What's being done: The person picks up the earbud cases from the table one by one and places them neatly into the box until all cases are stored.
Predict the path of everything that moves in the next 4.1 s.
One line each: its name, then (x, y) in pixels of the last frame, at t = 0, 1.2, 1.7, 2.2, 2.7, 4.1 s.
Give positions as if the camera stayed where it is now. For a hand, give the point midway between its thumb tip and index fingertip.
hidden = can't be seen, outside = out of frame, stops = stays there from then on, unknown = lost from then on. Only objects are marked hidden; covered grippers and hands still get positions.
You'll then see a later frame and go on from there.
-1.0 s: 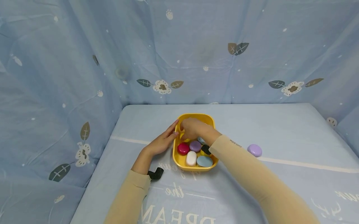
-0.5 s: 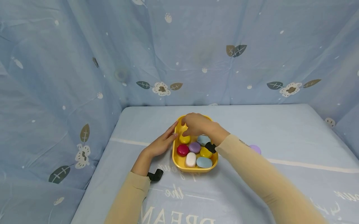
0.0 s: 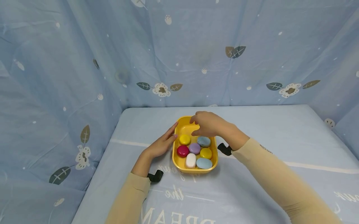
purple oval earbud case: (254, 151) (254, 151) (254, 151) (253, 151) (250, 150) (207, 125)
right hand: (190, 130) (231, 139) (244, 149) (249, 154) (245, 152) (203, 125)

